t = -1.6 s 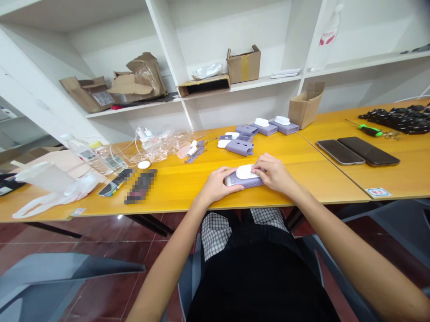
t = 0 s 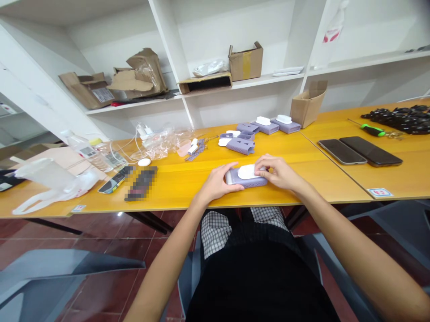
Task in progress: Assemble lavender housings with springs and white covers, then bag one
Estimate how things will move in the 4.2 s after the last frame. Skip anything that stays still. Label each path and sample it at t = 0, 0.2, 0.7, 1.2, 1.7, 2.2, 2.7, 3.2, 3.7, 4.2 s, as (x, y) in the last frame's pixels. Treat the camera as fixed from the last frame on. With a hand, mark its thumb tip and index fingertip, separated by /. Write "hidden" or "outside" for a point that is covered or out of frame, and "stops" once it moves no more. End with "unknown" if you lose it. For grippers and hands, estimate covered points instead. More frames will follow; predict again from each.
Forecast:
right hand: (254, 172)/(256, 176) (256, 171)/(257, 175) (257, 166)/(259, 168) (258, 168)/(261, 169) (256, 170)/(259, 171) (254, 173)/(255, 175) (254, 175)/(255, 177) (255, 174)/(251, 163) (257, 174)/(252, 168) (257, 167)/(251, 168)

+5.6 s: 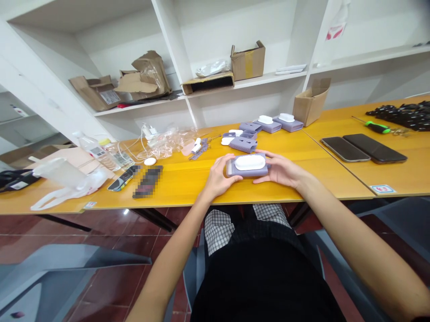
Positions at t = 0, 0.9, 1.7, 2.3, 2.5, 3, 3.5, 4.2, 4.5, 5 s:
left hand: (242, 177)/(236, 158) (238, 180)/(237, 160) (240, 176)/(236, 162) (228, 174)/(227, 164) (228, 174)/(227, 164) (229, 174)/(227, 164) (229, 173)/(226, 163) (229, 174)/(227, 162) (217, 169)/(215, 161) (197, 163)/(200, 162)
right hand: (263, 160)/(255, 151) (258, 165)/(255, 155) (263, 160)/(257, 154) (263, 169)/(261, 158) stops

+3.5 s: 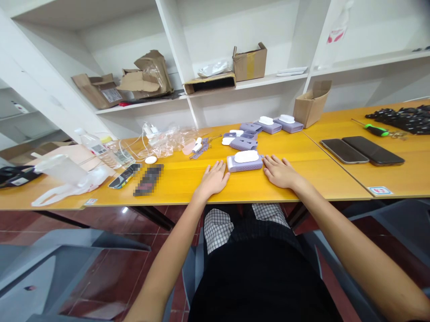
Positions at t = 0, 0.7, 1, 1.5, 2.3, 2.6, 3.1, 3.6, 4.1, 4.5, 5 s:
long metal spring: hidden hidden (199, 152) (202, 155) (194, 162) (196, 167) (195, 175) (221, 175) (228, 170) (242, 164) (244, 163)
long metal spring: hidden hidden hidden (208, 148) (201, 152) (212, 163) (209, 189) (214, 188) (222, 187) hidden hidden
left hand: (229, 173)/(226, 163) (229, 173)/(227, 162) (218, 168)/(215, 161) (197, 163)/(200, 162) (186, 150)/(185, 148) (193, 151)/(188, 150) (196, 150)/(192, 152) (216, 152)/(211, 154) (225, 158)/(224, 157) (228, 171)/(228, 169) (219, 205)/(220, 207)

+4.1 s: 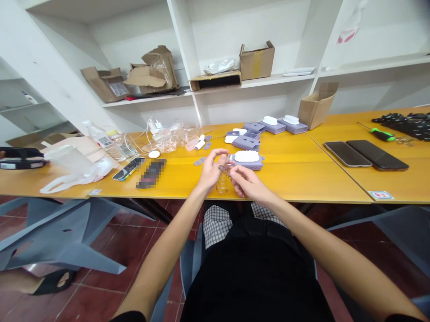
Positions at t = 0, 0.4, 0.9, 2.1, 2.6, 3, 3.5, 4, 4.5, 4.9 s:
long metal spring: (228, 166) (243, 161) (245, 161) (251, 162) (257, 163) (260, 162) (259, 165) (258, 165) (262, 172) (261, 167)
small lavender plate: (200, 162) (200, 162) (200, 162) (237, 186) (243, 179) (242, 181) (246, 183) (244, 180) stops
long metal spring: (222, 183) hidden hidden (216, 147) stops
left hand: (227, 155)/(226, 154) (229, 168)/(229, 166) (218, 201)/(219, 203) (236, 188)/(242, 184) (245, 184)/(247, 170) (245, 185)/(246, 170) (247, 188)/(245, 179) (245, 185)/(245, 176) stops
right hand: (229, 171)/(233, 178) (244, 157)/(240, 169) (239, 165)/(239, 175) (247, 164)/(244, 170) (245, 175)/(250, 170) (247, 173)/(250, 171) (243, 177)/(251, 175) (244, 175)/(252, 174) (244, 182)/(247, 178) (249, 183)/(247, 176)

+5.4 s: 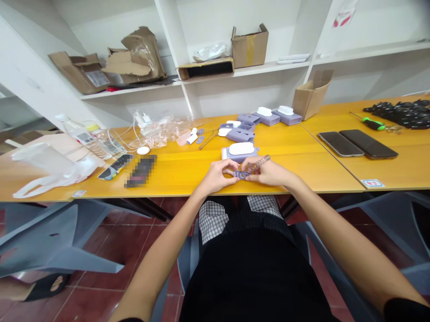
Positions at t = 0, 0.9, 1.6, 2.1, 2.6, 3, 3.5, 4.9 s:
long metal spring: (256, 165) (251, 166) (261, 167) (263, 165) (265, 164) (270, 159) (265, 162) (267, 171)
right hand: (245, 179)/(242, 174) (239, 179)/(241, 174) (245, 179)/(243, 175) (248, 176)/(249, 177) (250, 173)/(255, 174) (252, 170)/(253, 172) (245, 173)/(247, 172) (241, 175)/(254, 173)

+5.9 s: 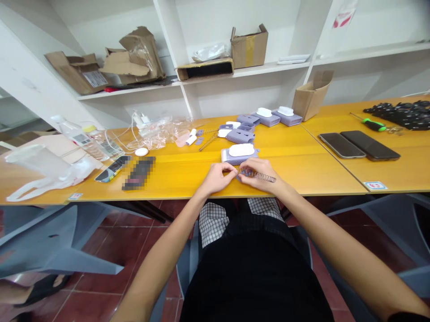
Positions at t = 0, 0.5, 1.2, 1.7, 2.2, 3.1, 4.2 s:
long metal spring: (257, 175) (263, 176) (269, 175) (261, 179) (261, 180) (264, 180) (267, 174)
left hand: (236, 172)/(238, 176) (239, 171)/(240, 173) (241, 180)/(243, 172) (242, 180)/(245, 171) (243, 180)/(246, 171) (241, 181)/(246, 172) (242, 179)/(246, 169)
right hand: (240, 176)/(239, 172) (242, 173)/(242, 170) (251, 177)/(247, 173) (246, 180)/(241, 176) (244, 179)/(237, 175) (243, 180)/(236, 176) (248, 178)/(239, 174)

